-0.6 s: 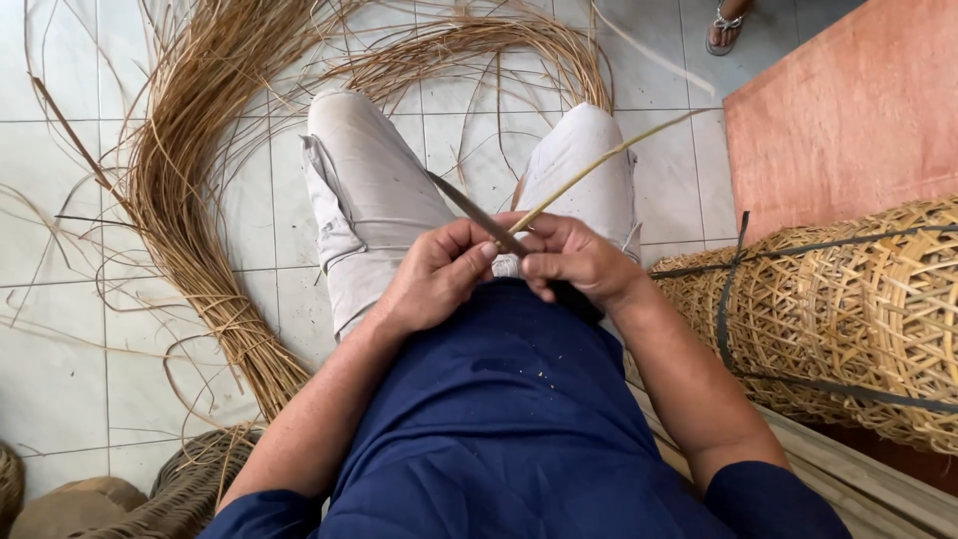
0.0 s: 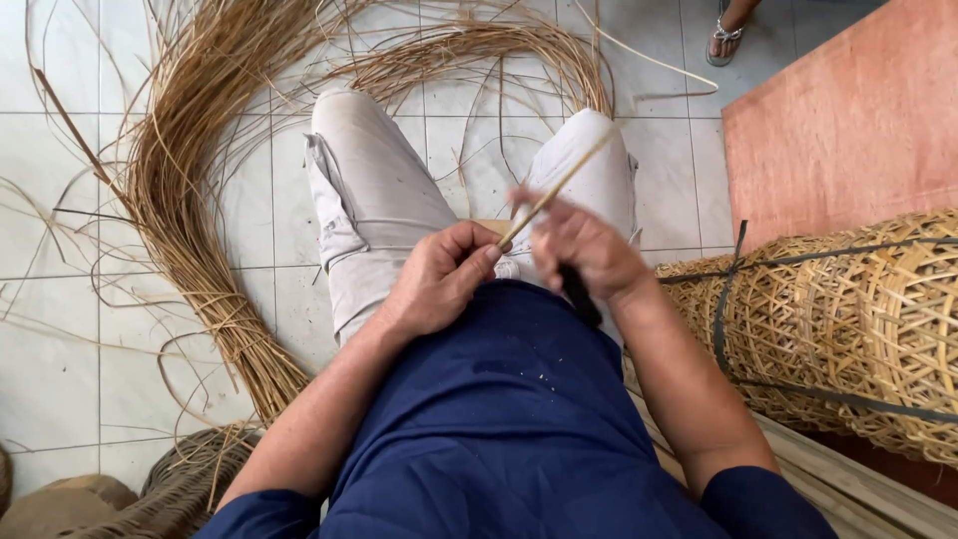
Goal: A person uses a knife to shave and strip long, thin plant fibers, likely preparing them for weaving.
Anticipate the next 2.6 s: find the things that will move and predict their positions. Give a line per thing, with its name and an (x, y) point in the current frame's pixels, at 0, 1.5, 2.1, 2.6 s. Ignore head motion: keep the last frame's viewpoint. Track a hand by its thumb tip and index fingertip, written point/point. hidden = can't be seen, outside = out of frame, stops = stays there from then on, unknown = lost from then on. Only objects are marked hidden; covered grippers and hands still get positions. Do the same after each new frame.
black-handled knife: (548, 255) (530, 238) (568, 228) (586, 226)
long thin rattan strip: (570, 172) (559, 168) (565, 147) (568, 152)
left hand: (497, 247)/(502, 253) (477, 231)/(468, 238) (481, 233)/(478, 238) (482, 239)/(488, 238)
right hand: (545, 242)/(521, 186) (533, 225)/(512, 186) (550, 215)/(532, 173) (570, 190)/(549, 147)

